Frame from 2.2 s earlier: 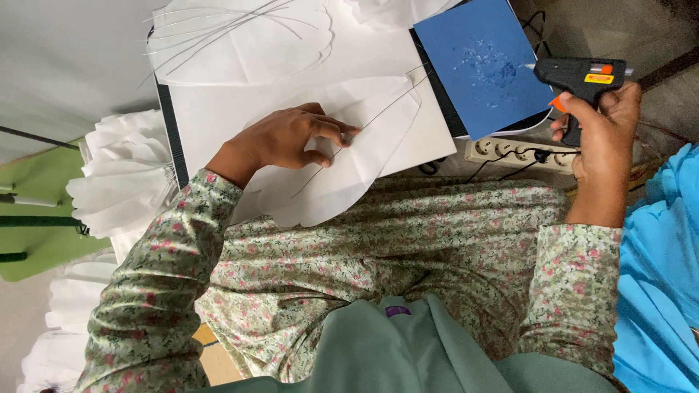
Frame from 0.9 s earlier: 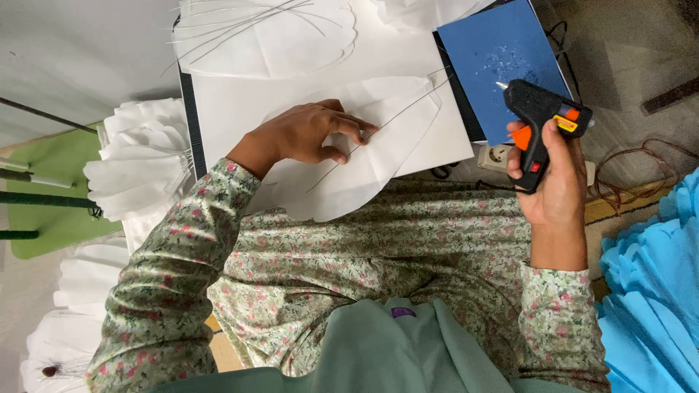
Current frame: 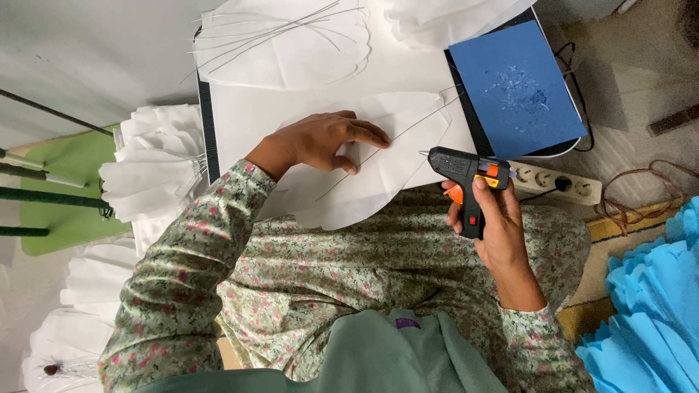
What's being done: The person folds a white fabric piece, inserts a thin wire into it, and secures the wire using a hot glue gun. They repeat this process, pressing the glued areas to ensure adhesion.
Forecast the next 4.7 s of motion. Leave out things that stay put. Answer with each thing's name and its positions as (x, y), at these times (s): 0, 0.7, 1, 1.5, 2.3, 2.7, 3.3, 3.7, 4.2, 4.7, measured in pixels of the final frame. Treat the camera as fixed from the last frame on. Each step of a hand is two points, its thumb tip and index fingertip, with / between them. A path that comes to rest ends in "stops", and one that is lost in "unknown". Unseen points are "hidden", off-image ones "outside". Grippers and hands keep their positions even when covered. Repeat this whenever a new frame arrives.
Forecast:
black hot glue gun: (467, 175) (410, 187) (363, 201) (351, 202) (354, 201) (362, 196) (375, 186) (369, 188) (380, 178) (387, 174)
left hand: (355, 174)/(385, 148) (365, 150)/(383, 153) (366, 154)/(384, 153) stops
right hand: (483, 183)/(477, 173) (420, 197)/(419, 183) (372, 211)/(374, 190) (353, 206)/(361, 187) (354, 208)/(364, 191) (369, 202)/(374, 188) (377, 191)/(383, 181) (371, 194)/(377, 184) (382, 186)/(390, 178) (389, 180)/(396, 174)

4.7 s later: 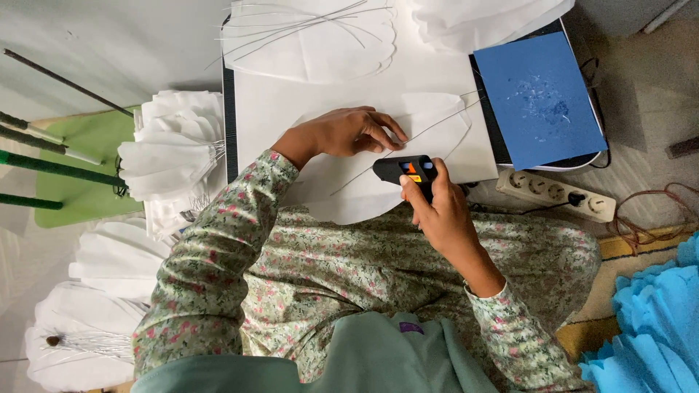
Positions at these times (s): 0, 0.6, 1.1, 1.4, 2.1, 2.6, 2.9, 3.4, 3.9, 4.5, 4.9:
black hot glue gun: (407, 172) (377, 189) (362, 194) (359, 195) (408, 167) (413, 165) (414, 166) (418, 165) (415, 167) (420, 159) (427, 154)
left hand: (381, 153)/(396, 154) (382, 153)/(399, 152) (379, 153)/(398, 152) (378, 152)/(397, 151) (379, 153)/(396, 153) (379, 151)/(396, 152) (380, 152)/(395, 152) (379, 151)/(402, 147) (378, 153)/(400, 148) (377, 151)/(397, 139) (377, 151)/(395, 139)
right hand: (409, 179)/(415, 173) (377, 196)/(386, 184) (365, 203)/(375, 189) (361, 201)/(370, 187) (410, 173)/(418, 165) (418, 172)/(426, 166) (417, 174)/(425, 168) (422, 171)/(428, 166) (419, 173)/(426, 166) (421, 164)/(432, 155) (428, 159)/(442, 151)

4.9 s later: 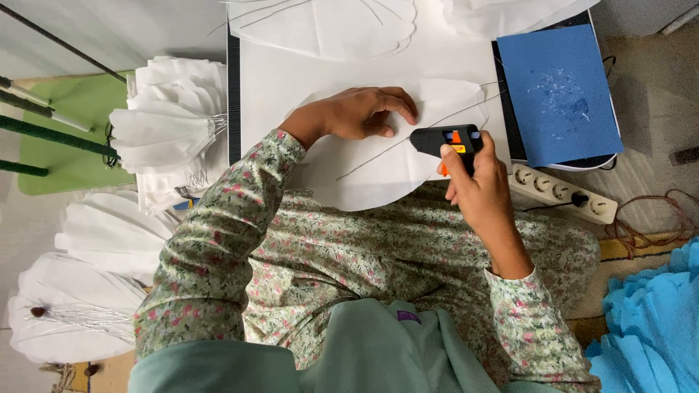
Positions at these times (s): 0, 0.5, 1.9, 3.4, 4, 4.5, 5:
black hot glue gun: (448, 143) (433, 149) (449, 139) (636, 88) (585, 63) (596, 53) (596, 53)
white fabric petal: (387, 143) (387, 143) (387, 143) (387, 143) (387, 143) (387, 143) (364, 138)
thin metal wire: (416, 132) (416, 132) (416, 132) (416, 132) (416, 132) (416, 132) (401, 128)
left hand: (393, 136)/(413, 125) (393, 135)/(413, 126) (390, 135)/(411, 125) (383, 136)/(389, 132) (367, 137)/(378, 133) (357, 130)/(370, 124) (339, 204)/(336, 179)
right hand: (449, 148)/(463, 142) (435, 154)/(444, 146) (451, 142)/(462, 139) (656, 80)/(648, 86) (603, 55)/(596, 76) (557, 93)/(560, 80) (432, 125)/(424, 125)

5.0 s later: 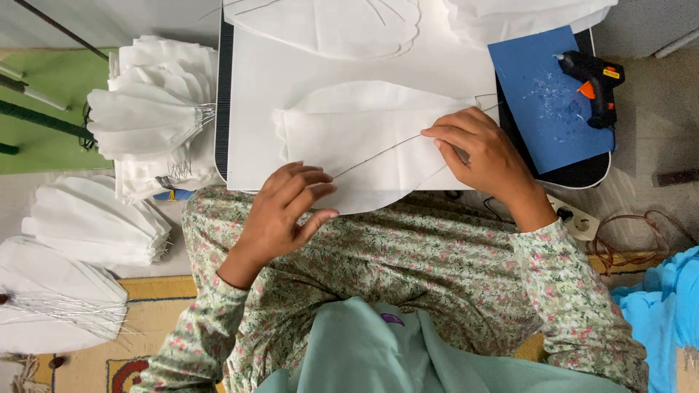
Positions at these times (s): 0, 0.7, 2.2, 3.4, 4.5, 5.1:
white fabric petal: (369, 147) (355, 145) (358, 133) (367, 125) (382, 135) (382, 132)
thin metal wire: (407, 140) (397, 150) (403, 151) hidden hidden hidden
left hand: (338, 214)/(336, 187) (315, 197)/(314, 200) (384, 204)/(355, 166) (378, 212)/(358, 158) (377, 215)/(366, 160) (376, 216)/(367, 162)
right hand: (436, 138)/(428, 138) (420, 187)/(420, 150) (428, 156)/(427, 153) (442, 120)/(482, 153) (409, 180)/(407, 166) (381, 178)/(382, 158)

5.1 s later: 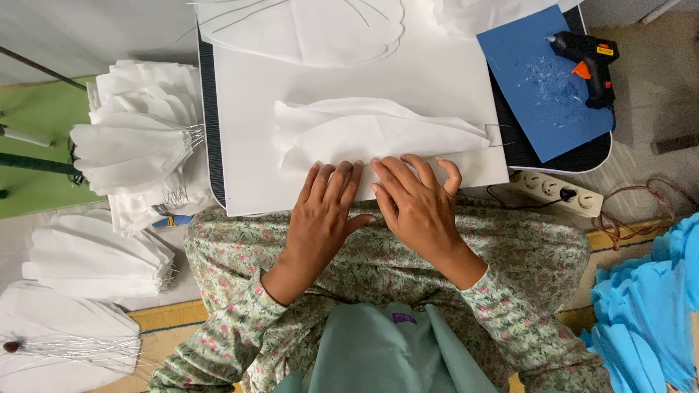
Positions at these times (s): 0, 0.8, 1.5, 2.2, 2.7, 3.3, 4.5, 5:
left hand: (374, 219)/(359, 166) (383, 220)/(369, 160) stops
right hand: (375, 182)/(374, 161) (469, 156)/(459, 138) (491, 151)/(490, 139) (498, 155)/(484, 143) (496, 156)/(484, 136) (380, 199)/(382, 171) (383, 195)/(399, 154) (447, 160)/(448, 139)

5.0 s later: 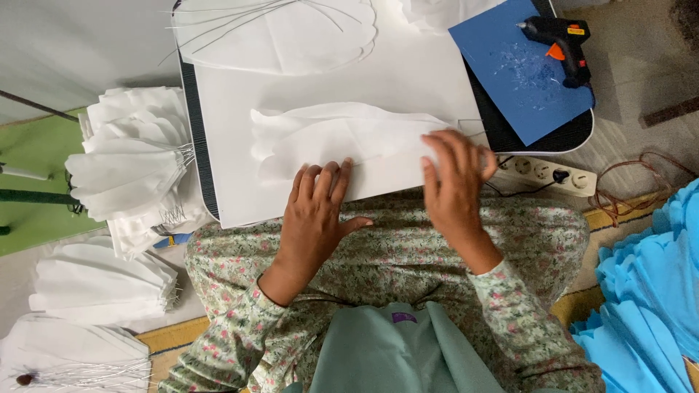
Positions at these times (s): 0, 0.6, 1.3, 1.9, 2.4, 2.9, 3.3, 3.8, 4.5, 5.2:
white fabric petal: (349, 138) (346, 143) (347, 145) (349, 148) (351, 144) (359, 149) (362, 168) (360, 163) (359, 150) (357, 149)
left hand: (371, 223)/(347, 161) (372, 219)/(366, 145) (366, 220)/(371, 146) (372, 224)/(366, 153) (367, 232)/(366, 169) (337, 138)/(342, 138) (342, 140)/(339, 168) (350, 158)/(348, 168) (347, 160)/(346, 168) (347, 155)/(333, 181)
right hand: (424, 154)/(422, 133) (464, 138)/(464, 140) (441, 156)/(439, 148) (393, 164)/(382, 162) (397, 145)/(397, 124) (382, 153)/(381, 152) (404, 181)/(395, 192) (408, 171)/(393, 165) (391, 164)/(397, 160) (401, 174)/(396, 169)

